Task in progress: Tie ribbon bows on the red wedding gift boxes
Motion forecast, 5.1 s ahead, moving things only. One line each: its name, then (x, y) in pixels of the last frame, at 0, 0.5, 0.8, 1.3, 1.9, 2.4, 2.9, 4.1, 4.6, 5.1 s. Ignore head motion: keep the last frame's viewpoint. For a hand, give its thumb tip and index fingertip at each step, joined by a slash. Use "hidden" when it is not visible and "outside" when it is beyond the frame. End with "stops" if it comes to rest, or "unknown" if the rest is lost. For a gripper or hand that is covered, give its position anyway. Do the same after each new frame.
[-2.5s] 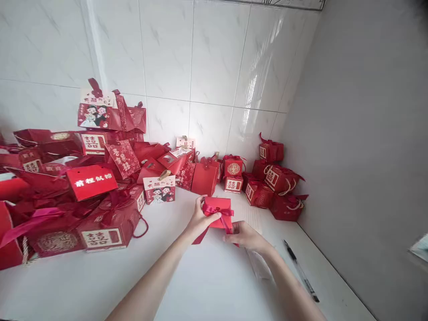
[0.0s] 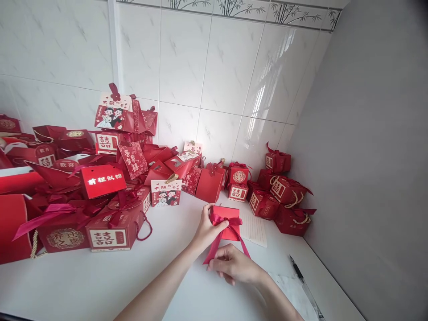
left hand: (227, 220)/(216, 206) (228, 218)/(218, 204) (228, 219)/(219, 205) (216, 209)/(215, 204) (209, 204)/(211, 214) (213, 207)/(208, 220) (218, 211)/(214, 218) (221, 220)/(211, 198) (222, 218)/(215, 200) (229, 224)/(215, 201)
right hand: (212, 266)/(212, 274) (242, 216)/(246, 230) (238, 219)/(245, 233) (239, 219)/(244, 232) (240, 220)/(245, 233) (242, 219)/(246, 232) (243, 220)/(247, 232) (236, 230)/(241, 237) (237, 251)/(238, 258) (234, 251)/(235, 259)

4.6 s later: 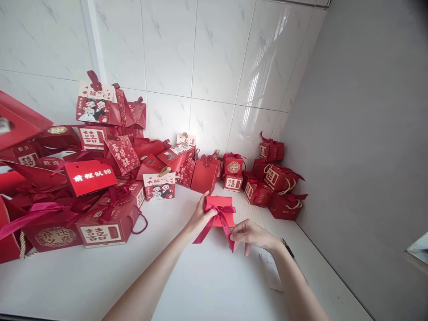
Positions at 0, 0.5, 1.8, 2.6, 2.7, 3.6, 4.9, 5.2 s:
right hand: (231, 238)/(233, 245) (228, 239)/(229, 246) (227, 245)/(225, 252) (228, 247)/(226, 252) (229, 247)/(226, 253) (234, 248)/(240, 250) (235, 231)/(243, 242) (224, 233)/(227, 244)

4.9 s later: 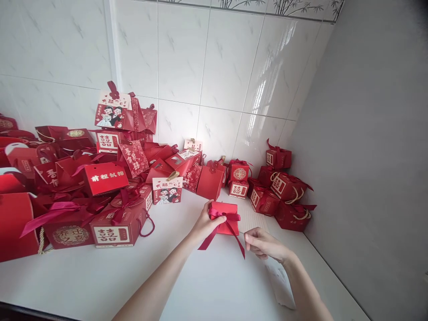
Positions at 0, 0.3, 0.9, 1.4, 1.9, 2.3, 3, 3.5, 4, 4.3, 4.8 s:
right hand: (242, 240)/(250, 252) (231, 241)/(233, 253) (240, 257)/(241, 262) (240, 259)/(241, 263) (244, 251)/(244, 258) (222, 260)/(230, 286) (208, 242)/(211, 254) (205, 244)/(209, 258) (205, 245)/(207, 257) (204, 244)/(208, 257) (239, 213)/(243, 230)

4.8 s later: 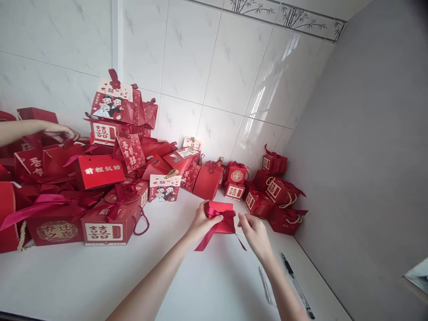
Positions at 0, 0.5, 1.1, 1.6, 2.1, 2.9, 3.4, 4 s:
right hand: (238, 215)/(241, 233) (232, 236)/(240, 251) (234, 255)/(238, 259) (239, 262)/(244, 263) (238, 235)/(237, 252) (236, 244)/(240, 253) (229, 254)/(237, 245) (233, 252)/(240, 251)

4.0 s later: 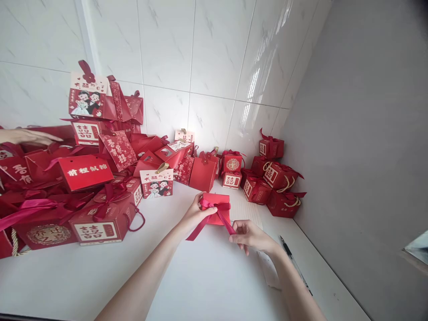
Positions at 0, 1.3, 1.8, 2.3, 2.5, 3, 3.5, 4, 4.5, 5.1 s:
right hand: (227, 240)/(235, 238) (199, 243)/(193, 247) (196, 242)/(198, 252) (200, 244)/(204, 255) (229, 214)/(232, 231) (234, 216)/(237, 227) (233, 228)/(241, 233) (234, 230)/(242, 234) (240, 209)/(240, 218) (231, 207)/(232, 215)

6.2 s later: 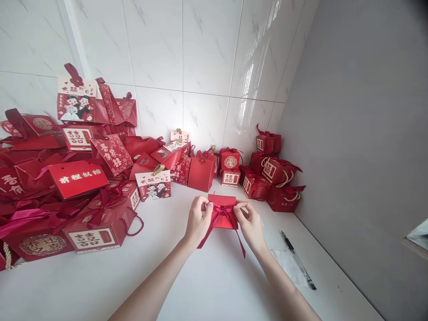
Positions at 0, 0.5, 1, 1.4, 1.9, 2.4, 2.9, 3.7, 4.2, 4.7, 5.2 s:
small red gift box with ribbon bow: (223, 211) (220, 211) (220, 211) (221, 212) (222, 211) (221, 211) (221, 210) (226, 203) (224, 205) (224, 205) (220, 210)
left hand: (210, 203)/(209, 209) (208, 201)/(206, 209) (207, 201)/(206, 208) (212, 202)/(208, 209) (210, 203)/(207, 211) (209, 201)/(206, 205) (208, 202)/(206, 208) (221, 214)/(219, 221) (206, 205)/(206, 203) (210, 202)/(210, 206) (204, 199)/(204, 201)
right hand: (235, 204)/(235, 211) (235, 205)/(236, 214) (234, 205)/(235, 213) (234, 205)/(237, 214) (236, 205)/(237, 213) (220, 232)/(232, 194) (226, 229)/(233, 196) (227, 219)/(240, 191) (227, 220)/(241, 192) (227, 221)/(240, 192) (225, 224)/(233, 195)

